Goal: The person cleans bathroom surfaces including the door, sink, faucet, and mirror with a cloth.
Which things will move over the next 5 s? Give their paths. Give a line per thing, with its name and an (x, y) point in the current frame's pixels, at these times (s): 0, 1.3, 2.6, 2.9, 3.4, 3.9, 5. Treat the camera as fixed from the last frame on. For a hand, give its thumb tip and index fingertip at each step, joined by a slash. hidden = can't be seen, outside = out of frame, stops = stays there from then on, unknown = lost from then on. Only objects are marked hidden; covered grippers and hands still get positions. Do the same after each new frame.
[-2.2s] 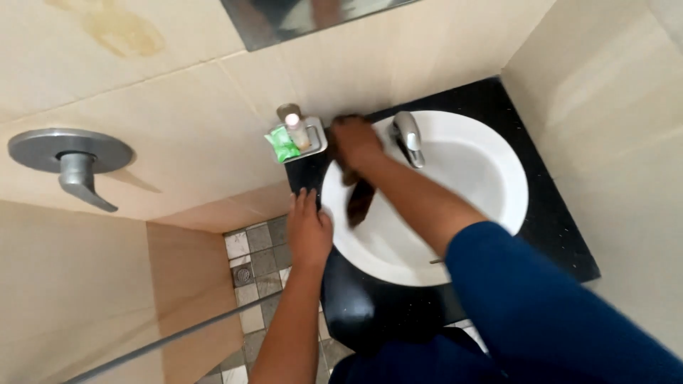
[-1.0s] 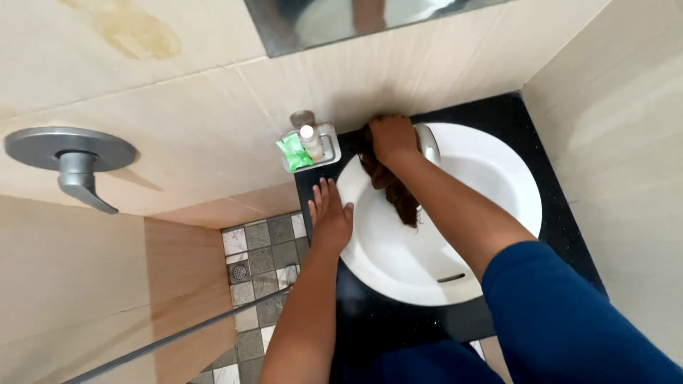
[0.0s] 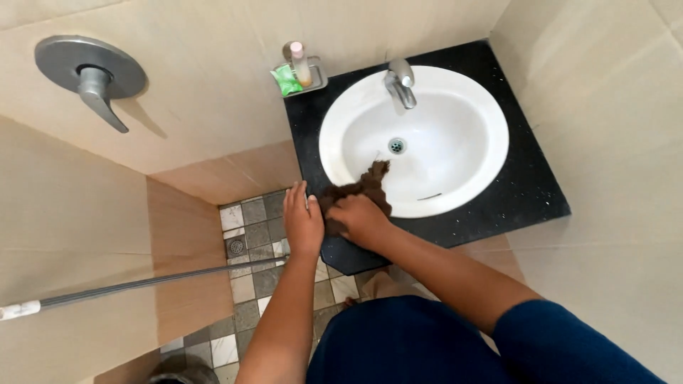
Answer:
brown cleaning cloth: (361, 192) (587, 147) (403, 146) (446, 157) (546, 177) (503, 230) (185, 204)
left hand: (311, 197)/(303, 182) (388, 219)/(373, 198) (387, 223)/(371, 204) (385, 223)/(372, 206) (383, 222)/(372, 205) (360, 241)/(347, 221) (171, 205)/(148, 189)
right hand: (341, 231)/(331, 218) (514, 186)/(517, 165) (355, 174)/(353, 158) (407, 200)/(395, 189) (479, 207)/(473, 187) (411, 243)/(401, 224) (175, 177)/(178, 170)

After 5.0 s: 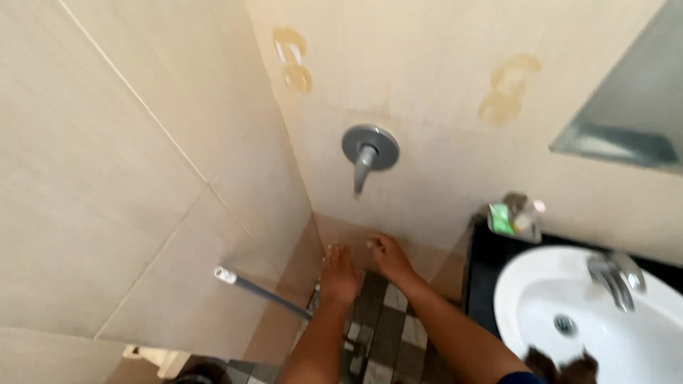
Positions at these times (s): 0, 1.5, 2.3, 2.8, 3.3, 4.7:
brown cleaning cloth: (561, 372) (561, 372) (561, 372) (561, 372) (561, 372) outside
left hand: (354, 264)/(346, 242) (337, 202)/(340, 197) (314, 185)/(323, 182) (325, 215)/(335, 222) (334, 246)/(346, 245) outside/(485, 378)
right hand: (368, 244)/(369, 238) (353, 200)/(344, 199) (340, 177)/(329, 188) (366, 184)/(376, 186) (342, 256)/(329, 260) outside/(524, 372)

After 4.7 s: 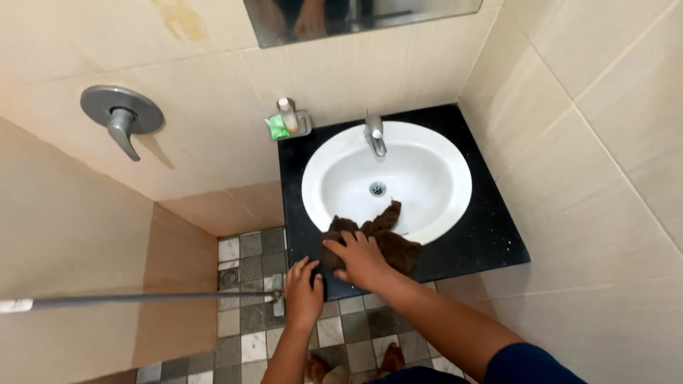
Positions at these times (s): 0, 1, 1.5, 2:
brown cleaning cloth: (374, 242) (369, 311) (350, 284) (538, 241)
left hand: (317, 275)/(315, 262) (304, 300)/(302, 280) (294, 307)/(291, 294) (382, 272)/(373, 251)
right hand: (340, 274)/(326, 241) (374, 297)/(368, 266) (329, 295)/(315, 279) (485, 258)/(482, 233)

